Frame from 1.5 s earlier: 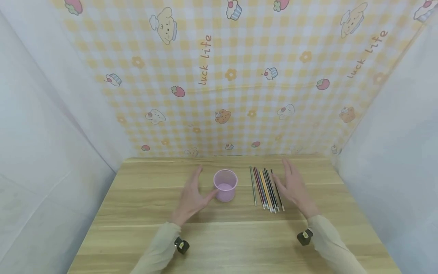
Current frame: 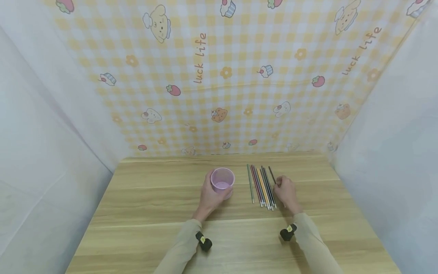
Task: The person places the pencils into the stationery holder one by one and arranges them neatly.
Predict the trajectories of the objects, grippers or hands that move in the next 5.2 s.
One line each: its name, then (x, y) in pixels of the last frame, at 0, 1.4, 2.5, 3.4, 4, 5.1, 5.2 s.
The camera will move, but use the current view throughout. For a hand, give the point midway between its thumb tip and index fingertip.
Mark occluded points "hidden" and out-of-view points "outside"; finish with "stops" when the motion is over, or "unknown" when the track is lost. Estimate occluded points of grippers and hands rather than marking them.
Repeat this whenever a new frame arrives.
dark striped pencil: (276, 186) (272, 173) (245, 154) (224, 163) (220, 168) (230, 173) (230, 174)
right hand: (276, 184) (270, 171) (244, 153) (222, 163) (221, 163) (238, 160) (241, 160)

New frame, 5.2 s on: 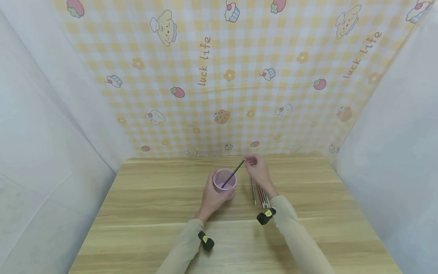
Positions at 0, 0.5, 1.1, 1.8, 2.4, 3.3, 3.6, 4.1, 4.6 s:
dark striped pencil: (272, 189) (272, 189) (272, 189) (272, 189) (274, 189) (273, 178) (264, 171) (252, 163) (243, 161)
right hand: (243, 161) (262, 163) (270, 171) (270, 181) (270, 183) (269, 168) (264, 163) (253, 157) (243, 156)

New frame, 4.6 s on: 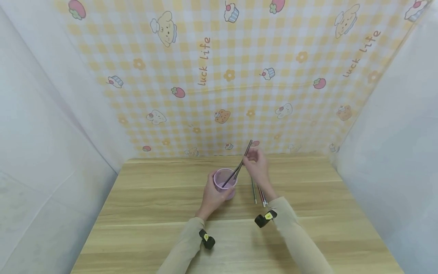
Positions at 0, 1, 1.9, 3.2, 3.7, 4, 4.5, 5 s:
dark striped pencil: (243, 160) (229, 170) stops
right hand: (243, 155) (229, 166) (243, 167) (267, 177) (266, 179) (269, 180) (270, 180) (271, 173)

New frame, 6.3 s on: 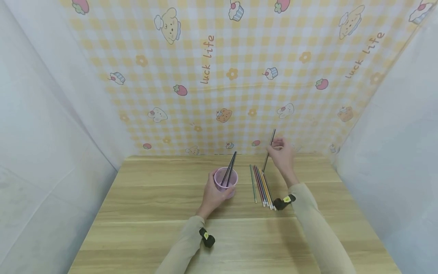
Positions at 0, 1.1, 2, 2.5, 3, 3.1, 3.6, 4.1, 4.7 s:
dark striped pencil: (269, 151) (242, 152) (234, 167) stops
right hand: (269, 144) (242, 147) (232, 162) (234, 164) (247, 158) (250, 157) (263, 159) (267, 169) (265, 179)

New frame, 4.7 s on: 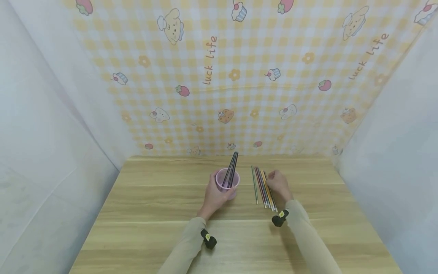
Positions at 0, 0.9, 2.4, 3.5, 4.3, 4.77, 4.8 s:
black and yellow striped pencil: (270, 190) (270, 190) (269, 172) (254, 154) (238, 165) (235, 169) (235, 169)
right hand: (267, 180) (265, 183) (267, 160) (255, 144) (236, 155) (234, 161) (234, 161)

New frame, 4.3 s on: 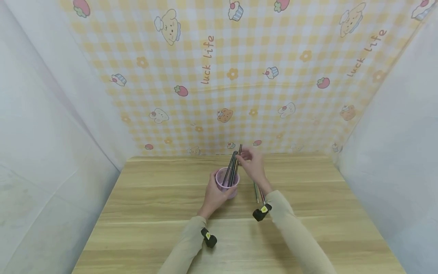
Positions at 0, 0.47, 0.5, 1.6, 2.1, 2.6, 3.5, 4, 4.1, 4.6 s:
yellow pencil: (268, 188) (268, 188) (268, 188) (268, 188) (268, 188) (269, 186) (270, 181) (265, 172) (265, 171) (259, 162)
right hand: (235, 154) (233, 160) (233, 160) (260, 165) (267, 174) (265, 179) (265, 173) (263, 165) (263, 163) (260, 154)

